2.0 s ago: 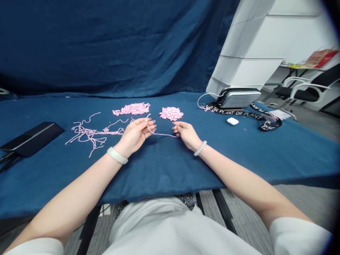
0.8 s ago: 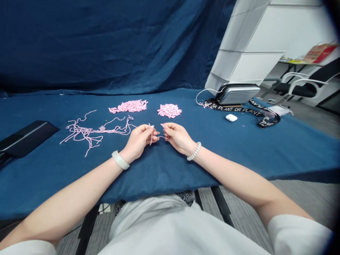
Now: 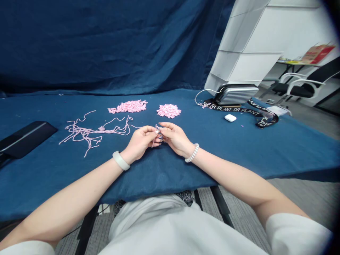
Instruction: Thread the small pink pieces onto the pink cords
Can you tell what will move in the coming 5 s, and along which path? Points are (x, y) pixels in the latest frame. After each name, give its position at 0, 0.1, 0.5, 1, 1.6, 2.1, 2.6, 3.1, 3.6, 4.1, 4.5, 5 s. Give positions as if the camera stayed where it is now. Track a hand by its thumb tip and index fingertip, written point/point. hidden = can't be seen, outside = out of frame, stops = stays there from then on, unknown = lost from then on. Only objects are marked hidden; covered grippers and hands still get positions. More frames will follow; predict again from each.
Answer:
pink cord: (156, 135) (156, 135) (156, 137) (155, 141) (156, 142) (157, 143) (156, 144) (156, 145) (166, 133) (170, 133) (169, 141) (171, 135)
left hand: (160, 132)/(158, 132) (159, 131)/(158, 132) (160, 133)/(159, 130) (160, 135)/(159, 135) (161, 135)/(160, 137) (162, 136)/(162, 140) (162, 135)/(160, 143) (163, 137)/(162, 143) (165, 139)/(163, 143) (164, 137)/(163, 140) (170, 144)/(170, 149) (168, 144)/(166, 147)
right hand: (160, 130)/(159, 124) (160, 130)/(159, 125) (160, 130)/(160, 124) (157, 133)/(159, 125) (158, 131)/(154, 132) (159, 130)/(157, 134) (159, 134)/(150, 132) (160, 134)/(154, 135) (169, 121)/(166, 126) (183, 110)/(179, 113) (177, 115)/(175, 119) (178, 113)/(177, 118)

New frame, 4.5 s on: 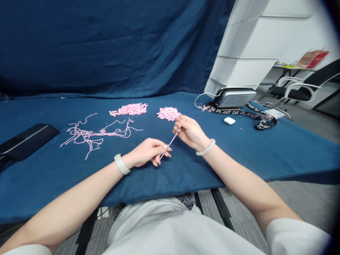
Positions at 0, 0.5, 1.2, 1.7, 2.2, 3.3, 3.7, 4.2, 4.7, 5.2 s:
pink cord: (170, 143) (171, 138) (174, 137) (173, 137) (162, 138) (162, 139) (160, 143) (157, 142) (159, 136) (158, 132)
left hand: (170, 146)/(170, 151) (169, 146)/(167, 149) (167, 147)/(168, 149) (165, 144)/(168, 150) (161, 135)/(164, 141) (160, 133)/(159, 138) (164, 136)/(160, 138) (162, 136)/(161, 138) (162, 135)/(159, 140) (160, 134)/(157, 137)
right hand: (177, 118)/(175, 122) (179, 116)/(177, 121) (183, 112)/(180, 118) (179, 115)/(178, 122) (160, 138)/(163, 142) (165, 128)/(164, 132) (163, 132)/(162, 135) (162, 133)/(159, 136) (160, 133)/(159, 135) (163, 130)/(157, 131)

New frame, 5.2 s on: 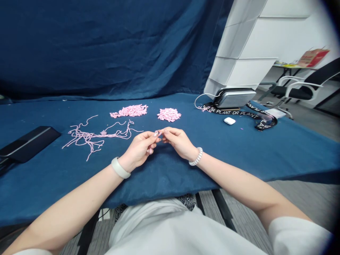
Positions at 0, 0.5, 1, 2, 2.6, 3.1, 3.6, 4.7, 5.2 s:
pink cord: (158, 133) (160, 135) (161, 137) (161, 137) (162, 138) (162, 139) (162, 139) (161, 138) (162, 143)
left hand: (160, 135)/(157, 138) (164, 137)/(160, 142) (165, 138)/(162, 143) (163, 139)/(160, 142) (165, 141)/(160, 143) (165, 141)/(162, 144) (166, 141)/(162, 145) (165, 141)/(162, 142) (169, 143)/(165, 147)
right hand: (163, 132)/(157, 132) (161, 133)/(159, 136) (165, 134)/(167, 139) (164, 137)/(164, 138) (161, 135)/(161, 138) (161, 138)/(154, 136) (161, 136)/(159, 140) (163, 134)/(157, 135) (164, 143)/(156, 144)

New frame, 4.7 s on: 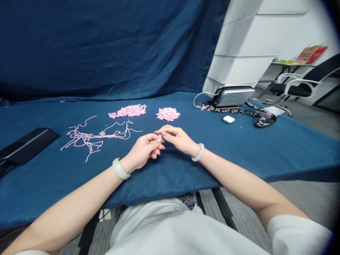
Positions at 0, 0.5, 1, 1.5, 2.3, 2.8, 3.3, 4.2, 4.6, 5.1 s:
pink cord: (160, 137) (161, 143) (161, 145) (160, 148) (162, 136) (164, 140) (163, 139) (160, 138) (160, 139) (161, 134)
left hand: (164, 141)/(161, 142) (167, 143)/(164, 147) (166, 145)/(164, 146) (165, 144)/(162, 148) (162, 141)/(160, 143) (163, 144)/(163, 148) (165, 146)/(167, 144) (162, 138)/(161, 138) (160, 138)/(160, 134) (159, 137)/(158, 139)
right hand: (162, 134)/(156, 134) (162, 143)/(155, 144) (160, 135)/(159, 139) (161, 136)/(160, 139) (166, 130)/(165, 132) (164, 133)/(163, 135) (160, 135)/(160, 138) (160, 132)/(160, 136) (162, 134)/(162, 136) (167, 126)/(167, 130)

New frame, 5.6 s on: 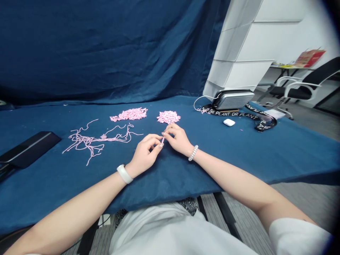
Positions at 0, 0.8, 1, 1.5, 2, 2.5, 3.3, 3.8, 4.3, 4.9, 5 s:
pink cord: (163, 140) (158, 136) (158, 139) (160, 142) (161, 151) (164, 149) (162, 145) (159, 143) (159, 143) (160, 145) (160, 145)
left hand: (162, 145)/(161, 149) (158, 141)/(160, 140) (159, 139)/(158, 140) (162, 143)/(162, 145) (165, 152)/(162, 152) (166, 150)/(162, 150) (162, 143)/(160, 145) (160, 142)/(158, 143) (160, 142)/(156, 144) (163, 143)/(159, 146) (162, 144)/(158, 146)
right hand: (164, 134)/(164, 138) (161, 137)/(162, 142) (162, 136)/(164, 142) (161, 137)/(160, 139) (158, 148)/(157, 145) (161, 136)/(163, 151) (161, 141)/(162, 147) (161, 141)/(162, 144) (163, 140)/(162, 141) (163, 145)/(160, 145) (163, 146)/(160, 145)

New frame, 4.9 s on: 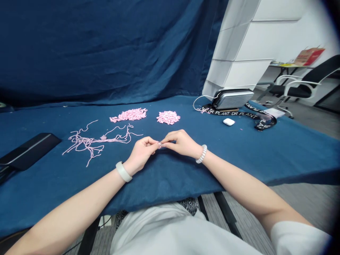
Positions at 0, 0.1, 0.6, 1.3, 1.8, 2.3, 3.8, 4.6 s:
pink cord: (160, 145) (160, 145) (160, 149) (159, 150) (159, 147) (159, 144) (160, 138) (160, 138)
left hand: (162, 144)/(158, 146) (162, 144)/(158, 147) (162, 146)/(159, 149) (158, 144)/(156, 145) (156, 143)/(154, 143) (153, 142)/(155, 142) (158, 140)/(156, 141) (160, 143)/(157, 139)
right hand: (163, 145)/(160, 145) (163, 146)/(160, 145) (162, 148)/(161, 149) (160, 151)/(161, 147) (159, 154)/(160, 154) (160, 145)/(164, 147) (161, 139)/(159, 140) (162, 139)/(159, 139)

